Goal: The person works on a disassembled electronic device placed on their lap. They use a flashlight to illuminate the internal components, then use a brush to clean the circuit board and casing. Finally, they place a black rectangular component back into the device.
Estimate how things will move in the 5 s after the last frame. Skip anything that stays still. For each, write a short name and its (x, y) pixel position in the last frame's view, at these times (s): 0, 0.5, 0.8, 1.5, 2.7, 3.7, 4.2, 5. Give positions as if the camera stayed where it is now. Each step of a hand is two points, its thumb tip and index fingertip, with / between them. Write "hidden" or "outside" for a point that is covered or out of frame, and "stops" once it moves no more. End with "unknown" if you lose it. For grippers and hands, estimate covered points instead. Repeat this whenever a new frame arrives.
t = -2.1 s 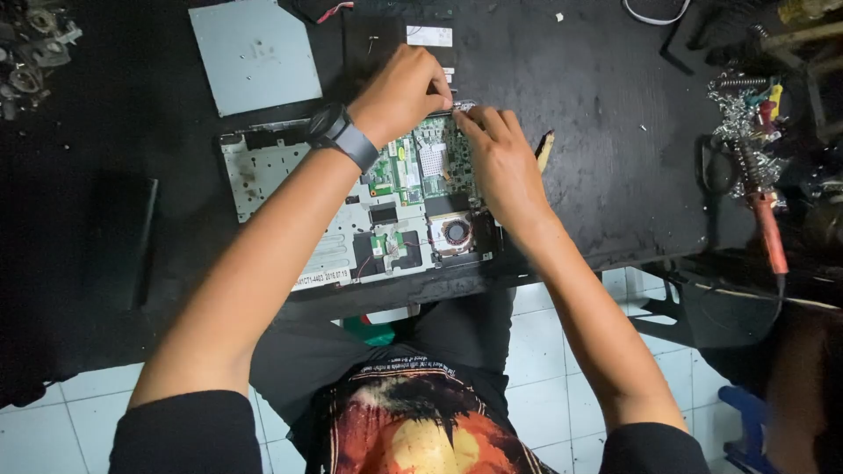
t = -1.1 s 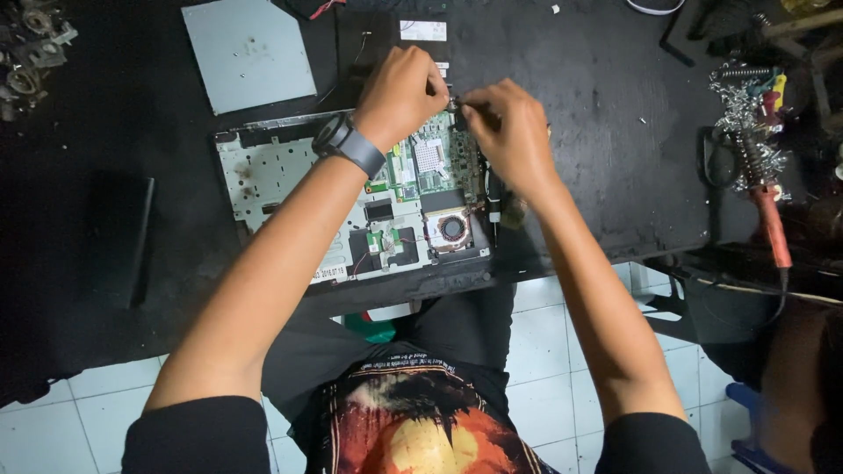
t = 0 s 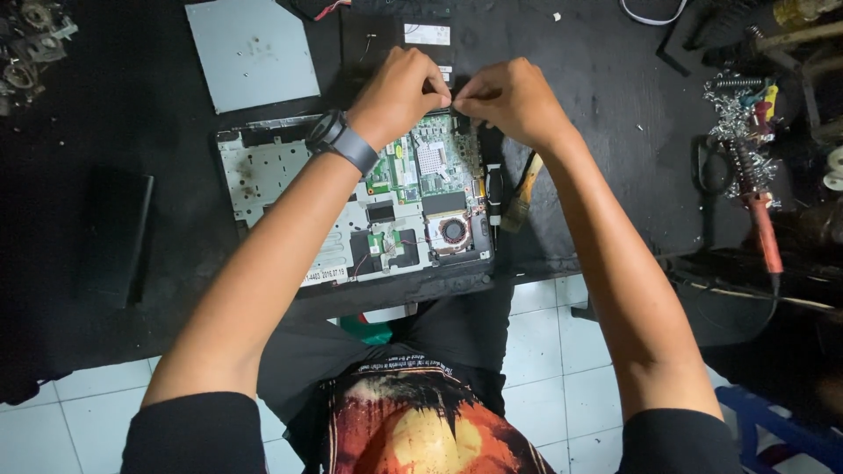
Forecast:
left hand: (455, 98)/(450, 102) (454, 97)/(450, 104) (452, 97)/(447, 105) (453, 99)/(449, 104) (448, 114)/(448, 106) (440, 107)/(444, 105) (441, 109)/(443, 105) (443, 115)/(448, 99)
right hand: (456, 102)/(458, 106) (455, 105)/(457, 107) (459, 106)/(457, 108) (455, 108)/(454, 109) (456, 109)/(455, 111) (460, 108)/(454, 112) (461, 106)/(457, 113) (473, 94)/(474, 98)

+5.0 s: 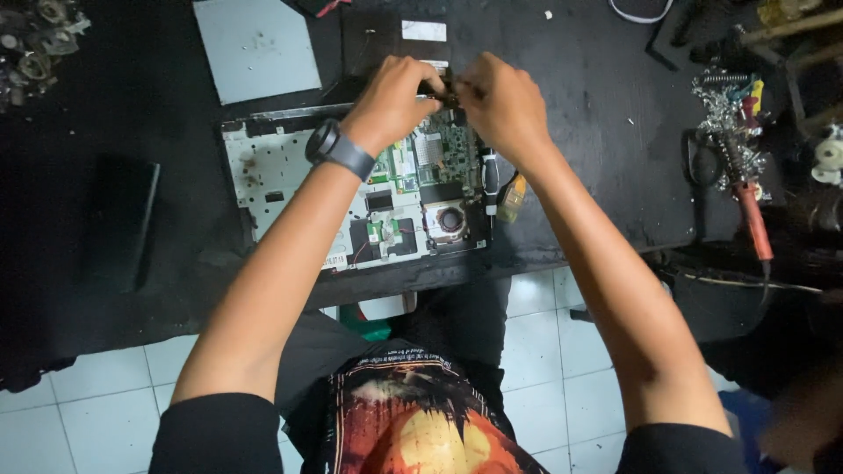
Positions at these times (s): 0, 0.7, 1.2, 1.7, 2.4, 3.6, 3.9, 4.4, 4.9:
black and silver screwdriver: (490, 186) (490, 186) (490, 186) (490, 186) (490, 186) (529, 127) (372, 19) (276, 7) (377, 59)
left hand: (441, 108)/(445, 93) (307, 385)/(294, 375) (278, 380)/(242, 374) (275, 386)/(240, 381) (276, 378)/(247, 380) (283, 375)/(247, 372) (283, 378)/(249, 372) (287, 377)/(251, 374) (281, 388)/(267, 386)
right hand: (469, 87)/(470, 91) (469, 334)/(461, 357) (475, 337)/(461, 363) (471, 330)/(462, 359) (521, 256)/(507, 252) (545, 99)/(541, 78) (344, 34)/outside (250, 19)/outside (336, 70)/(402, 19)

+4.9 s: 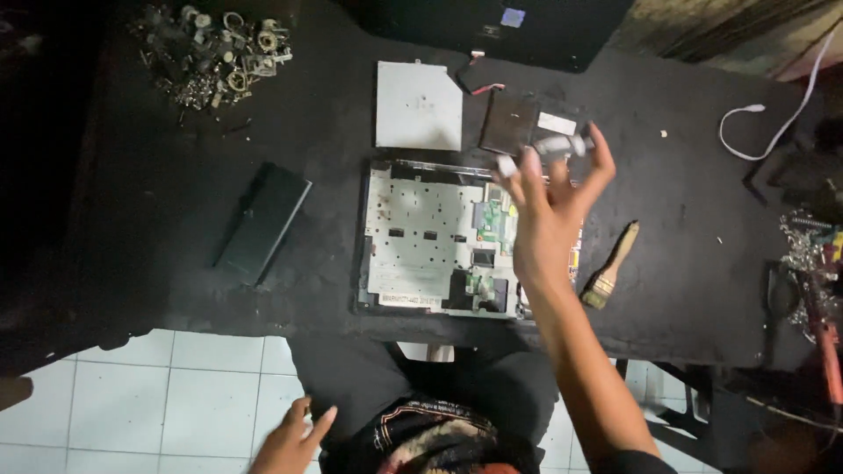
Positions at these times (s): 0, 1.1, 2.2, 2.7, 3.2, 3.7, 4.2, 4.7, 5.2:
black and silver screwdriver: (547, 151) (677, 429) (633, 395) (663, 315) (594, 233) (589, 235) (570, 236) (567, 233) (560, 231)
left hand: (333, 408)/(313, 402) (576, 377)/(581, 371) (553, 370)/(557, 357) (534, 300)/(538, 273) (528, 243)/(552, 222) stops
right hand: (524, 158)/(587, 130) (828, 466)/(666, 410) (607, 402)/(733, 434) (645, 310)/(756, 342) (583, 246)/(642, 230) (573, 247)/(631, 231) (565, 249)/(607, 229) (565, 250)/(603, 228) (556, 245)/(591, 218)

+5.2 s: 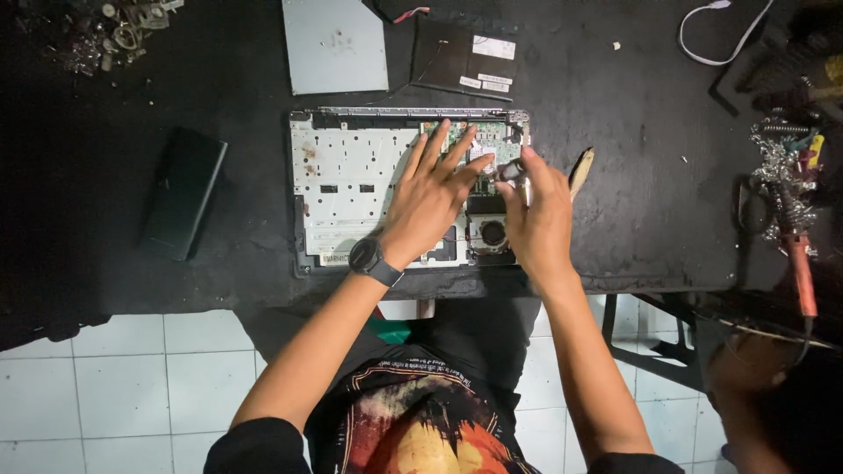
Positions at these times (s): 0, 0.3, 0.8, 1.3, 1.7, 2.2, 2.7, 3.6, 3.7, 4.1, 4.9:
left hand: (475, 184)/(494, 158) (473, 184)/(495, 157) (457, 190)/(489, 152) (463, 192)/(491, 152) (466, 189)/(490, 162) (466, 187)/(490, 160) (464, 191)/(489, 163) (470, 185)/(489, 161) stops
right hand: (502, 184)/(529, 148) (508, 183)/(552, 145) (507, 185)/(528, 155) (507, 189)/(536, 171) (499, 189)/(519, 155) (508, 192)/(548, 165) (495, 184)/(539, 159) (500, 178)/(546, 141) (504, 185)/(541, 159) stops

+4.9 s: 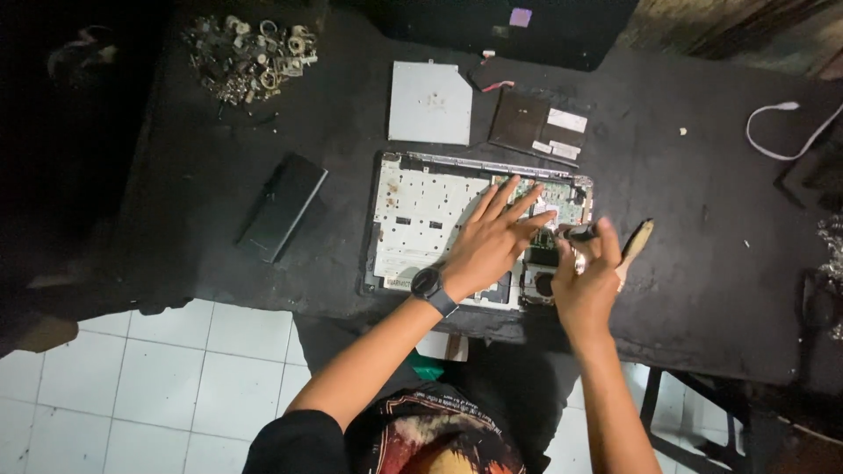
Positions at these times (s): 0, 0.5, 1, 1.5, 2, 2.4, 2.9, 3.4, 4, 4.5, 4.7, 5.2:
black and silver screwdriver: (578, 233) (583, 232) (577, 235) (489, 75) (453, 61) (527, 108) (654, 301) (627, 320) (614, 332) (607, 330) (616, 335) (609, 331)
left hand: (533, 240)/(554, 217) (535, 237)/(555, 217) (531, 241)/(555, 218) (517, 235)/(558, 211) (533, 238)/(558, 209) (530, 240)/(537, 223) (534, 248)/(544, 235) (535, 310)/(542, 305) (531, 329)/(535, 317) stops
right hand: (562, 247)/(605, 224) (560, 248)/(611, 222) (565, 250)/(599, 226) (457, 90)/(526, 46) (430, 82)/(475, 27) (490, 125)/(565, 85) (611, 293)/(720, 307) (584, 312)/(682, 323) (575, 325)/(664, 333) stops

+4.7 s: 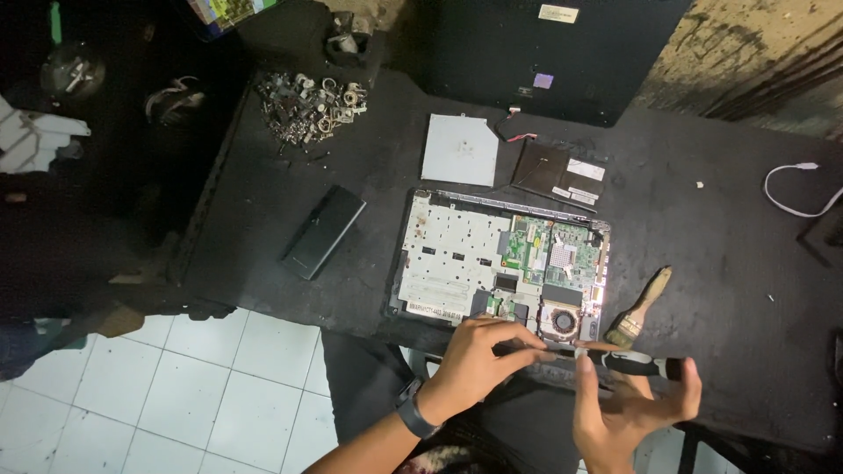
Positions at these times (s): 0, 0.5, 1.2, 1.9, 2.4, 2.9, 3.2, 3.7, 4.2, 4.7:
black and silver screwdriver: (624, 362) (619, 360) (598, 362) (586, 357) (638, 349) (625, 224) (609, 223) (584, 227) (575, 222) (575, 222)
left hand: (542, 354)/(544, 344) (541, 354)/(544, 347) (548, 362)/(544, 353) (542, 356)/(539, 349) (544, 344)/(546, 318) (573, 317)/(568, 263) (572, 316)/(565, 263) (571, 313)/(562, 268) (566, 309)/(563, 265) (563, 309)/(562, 266)
right hand: (587, 355)/(674, 357) (583, 358)/(670, 359) (558, 369)/(633, 357) (561, 378)/(616, 358) (594, 346)/(667, 341) (597, 230)/(670, 212) (582, 232)/(644, 210) (565, 241)/(610, 215) (563, 234)/(588, 206) (557, 233)/(588, 201)

